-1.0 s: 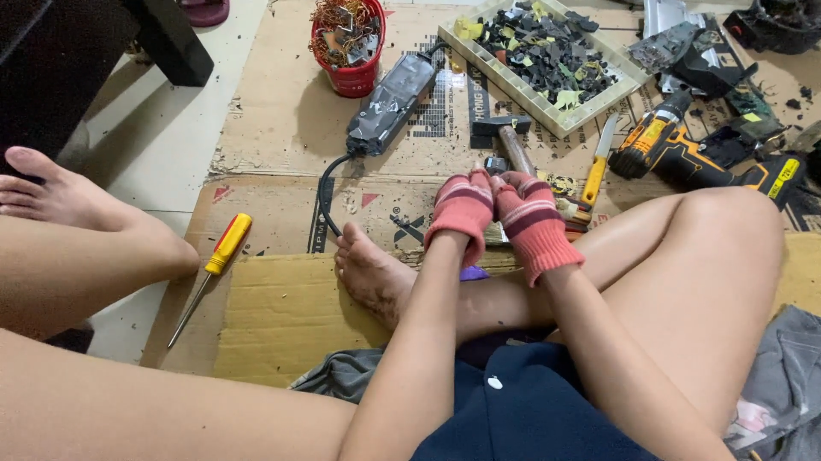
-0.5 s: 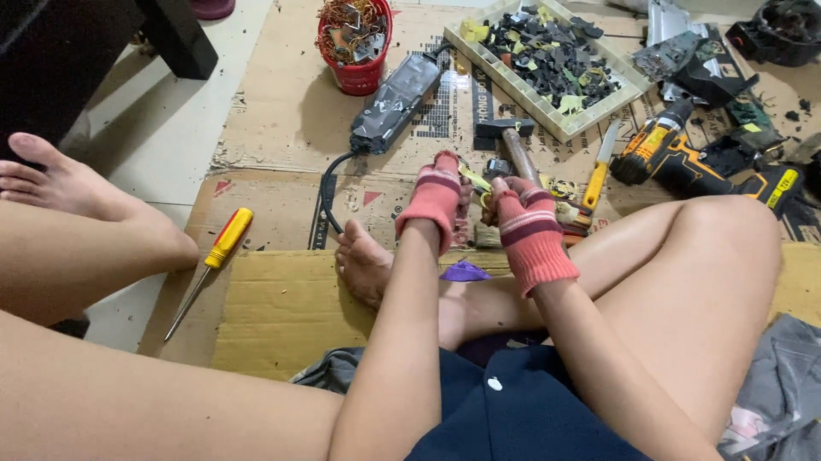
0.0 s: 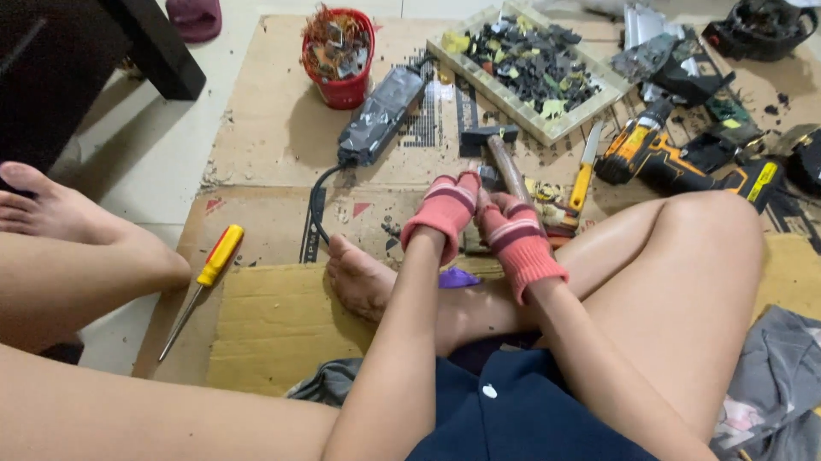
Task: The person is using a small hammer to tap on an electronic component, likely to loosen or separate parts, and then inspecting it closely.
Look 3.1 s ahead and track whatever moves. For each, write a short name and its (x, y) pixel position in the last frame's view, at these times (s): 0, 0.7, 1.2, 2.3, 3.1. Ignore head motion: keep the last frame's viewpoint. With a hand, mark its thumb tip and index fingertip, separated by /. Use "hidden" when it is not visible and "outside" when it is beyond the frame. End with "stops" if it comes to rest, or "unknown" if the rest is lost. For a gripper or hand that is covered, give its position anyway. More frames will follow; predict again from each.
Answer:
small electronic coil component with yellow tape: (485, 205) (488, 223) (491, 223) (510, 216) (513, 213)
left hand: (487, 186)/(469, 181) (492, 198)/(476, 195) (497, 187)/(484, 210) (503, 182)/(496, 214) (482, 171)/(490, 202)
right hand: (477, 204)/(472, 208) (490, 211)/(487, 203) (486, 206)/(484, 197) (508, 191)/(519, 213) (522, 188)/(526, 202)

